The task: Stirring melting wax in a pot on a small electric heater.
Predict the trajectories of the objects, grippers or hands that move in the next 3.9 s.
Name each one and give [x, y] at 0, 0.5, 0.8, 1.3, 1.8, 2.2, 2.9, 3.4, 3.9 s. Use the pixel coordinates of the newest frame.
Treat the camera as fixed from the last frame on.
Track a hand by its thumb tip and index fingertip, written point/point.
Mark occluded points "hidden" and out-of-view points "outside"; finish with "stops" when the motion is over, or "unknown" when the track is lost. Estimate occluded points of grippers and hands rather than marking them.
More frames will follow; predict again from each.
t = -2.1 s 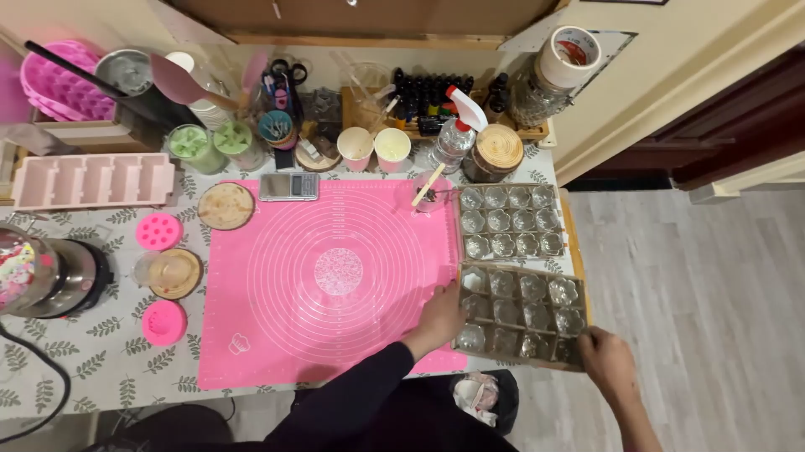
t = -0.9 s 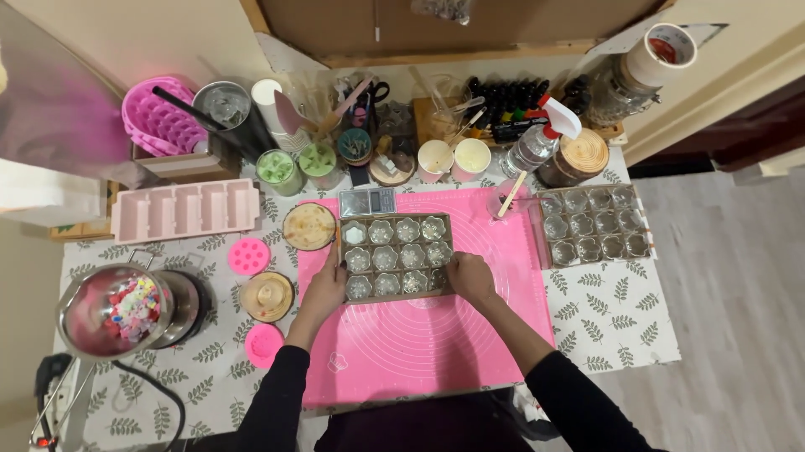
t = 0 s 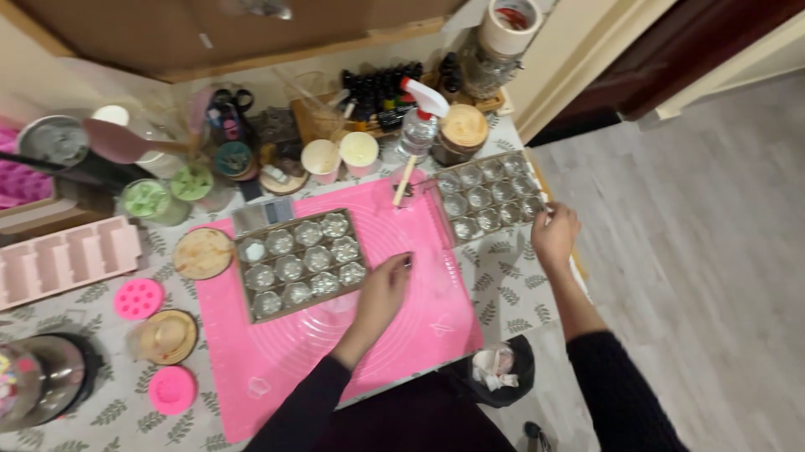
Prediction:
cardboard tray of small glass jars: [489, 197] [437, 224] [440, 232] [336, 349] [327, 332] [320, 359] [325, 398] stops
pink spatula with wooden handle: [151, 146] [151, 146] [151, 146] [151, 146] [151, 146] [151, 146] [260, 166] [88, 231] [59, 414]
left hand: [405, 270]/[409, 256] [393, 237]/[387, 237] [389, 244]/[385, 247] [282, 372]/[282, 357] [277, 342]/[276, 339] [177, 375]/[190, 367] [57, 443]/[42, 413] [52, 439]/[28, 411] [125, 427]/[163, 418]
right hand: [544, 213]/[550, 204] [489, 222]/[497, 220] [497, 235]/[502, 233] [412, 338]/[417, 333] [396, 320]/[402, 316] [376, 326]/[387, 297] [286, 165]/[298, 152] [213, 161]/[220, 166] [133, 311]/[125, 315]

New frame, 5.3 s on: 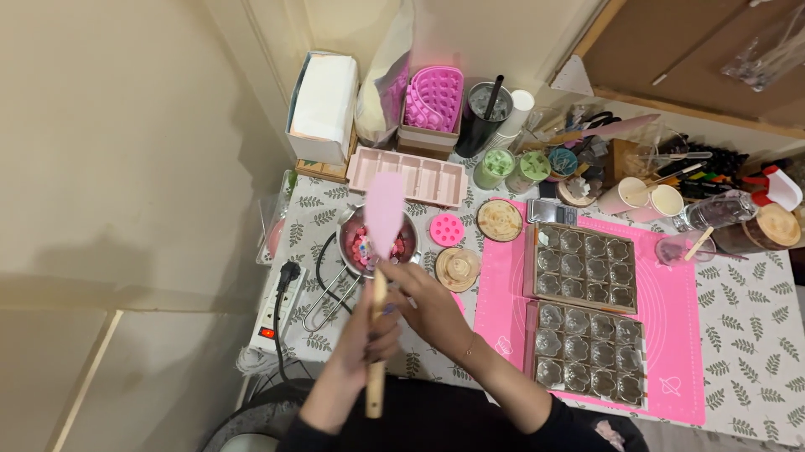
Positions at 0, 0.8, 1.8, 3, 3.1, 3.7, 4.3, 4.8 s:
pink spatula with wooden handle: [380, 284] [371, 258] [285, 246] [296, 235] [290, 238] [293, 238] [300, 245] [307, 246]
left hand: [365, 284]/[389, 307] [357, 296]/[345, 289] [356, 299]/[345, 301] [350, 292]/[332, 299] stops
right hand: [398, 296]/[384, 261] [415, 259]/[419, 252] [407, 266]/[403, 262] [392, 224]/[395, 226] [385, 225]/[387, 226] [390, 225]/[391, 225] [393, 237]/[395, 238] [390, 234]/[394, 232]

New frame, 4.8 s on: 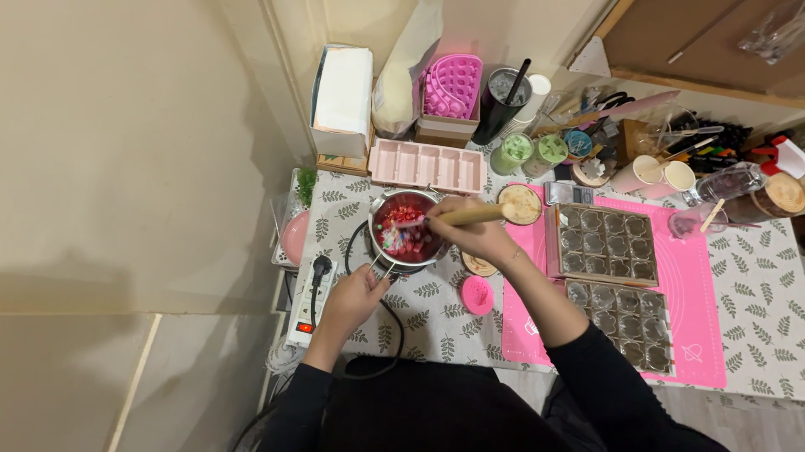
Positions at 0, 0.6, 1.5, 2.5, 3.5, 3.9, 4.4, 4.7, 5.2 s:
pink spatula with wooden handle: [447, 218] [456, 220] [465, 211] [439, 210] [449, 207] [453, 209] [459, 224] [457, 209] [460, 207]
right hand: [432, 222]/[432, 220] [434, 221]/[433, 222] [445, 210]/[442, 211] [423, 215]/[418, 216] [429, 216]/[427, 216] [432, 213]/[429, 214] [438, 232]/[435, 236] [436, 212]/[432, 213] [439, 213]/[437, 216]

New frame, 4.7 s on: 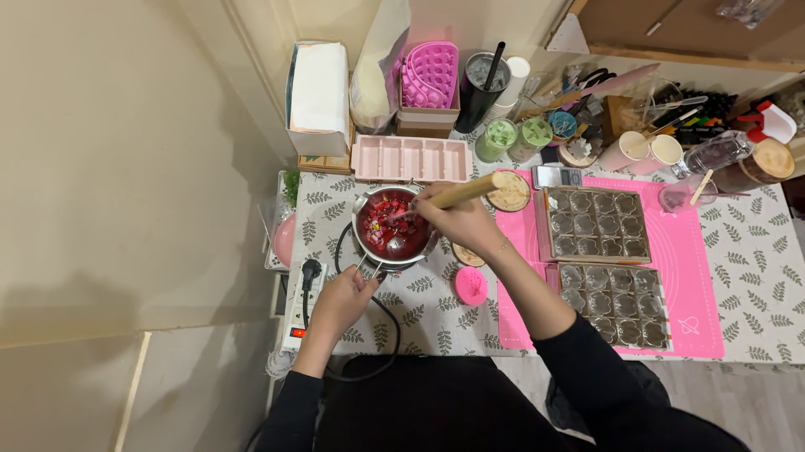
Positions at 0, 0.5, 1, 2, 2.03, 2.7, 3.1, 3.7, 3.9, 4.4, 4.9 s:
pink spatula with wooden handle: [440, 201] [443, 198] [429, 230] [443, 212] [440, 212] [440, 206] [444, 216] [432, 206] [440, 211] [426, 211] [428, 205]
right hand: [419, 205]/[416, 206] [422, 207]/[421, 209] [414, 231]/[417, 231] [423, 211]/[419, 213] [421, 213]/[417, 214] [417, 207]/[413, 210] [422, 224]/[419, 226] [416, 207]/[412, 214] [419, 217]/[417, 224] [410, 212]/[408, 214] [413, 208]/[409, 210]

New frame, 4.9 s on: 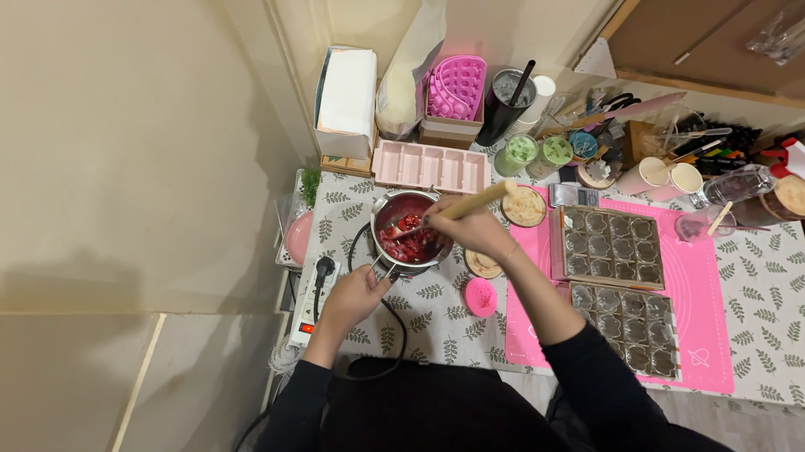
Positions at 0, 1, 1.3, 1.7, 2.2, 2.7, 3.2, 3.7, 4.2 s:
pink spatula with wooden handle: [448, 212] [461, 205] [452, 215] [446, 214] [446, 216] [455, 222] [462, 241] [455, 234] [453, 230]
right hand: [433, 214]/[429, 216] [440, 213]/[439, 218] [435, 222]/[434, 226] [426, 219]/[423, 227] [428, 219]/[429, 225] [433, 224]/[428, 232] [440, 235]/[430, 240] [442, 227]/[439, 230] [435, 231]/[432, 232]

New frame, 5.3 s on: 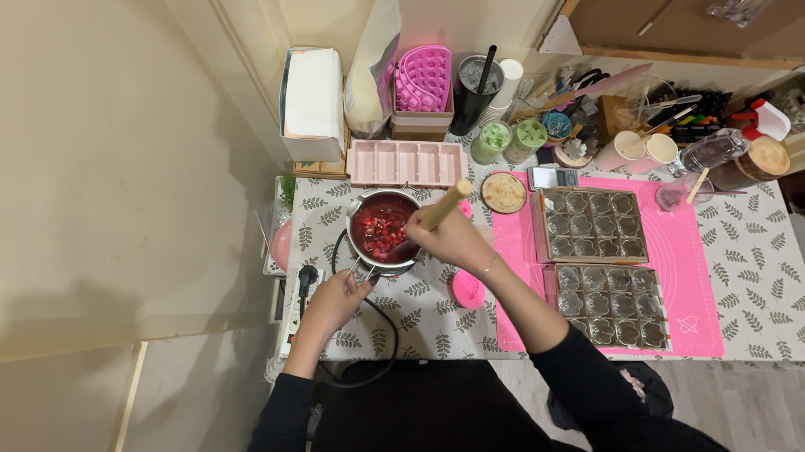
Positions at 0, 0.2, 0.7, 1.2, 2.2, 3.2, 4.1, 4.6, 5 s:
pink spatula with wooden handle: [429, 220] [430, 212] [433, 213] [423, 215] [419, 214] [422, 201] [408, 207] [406, 213] [417, 178]
right hand: [409, 227]/[409, 232] [410, 214]/[407, 220] [414, 222]/[413, 230] [407, 215]/[404, 219] [399, 222]/[400, 224] [403, 208]/[406, 212] [386, 219]/[387, 223] [394, 227]/[391, 218] [402, 195]/[407, 195]

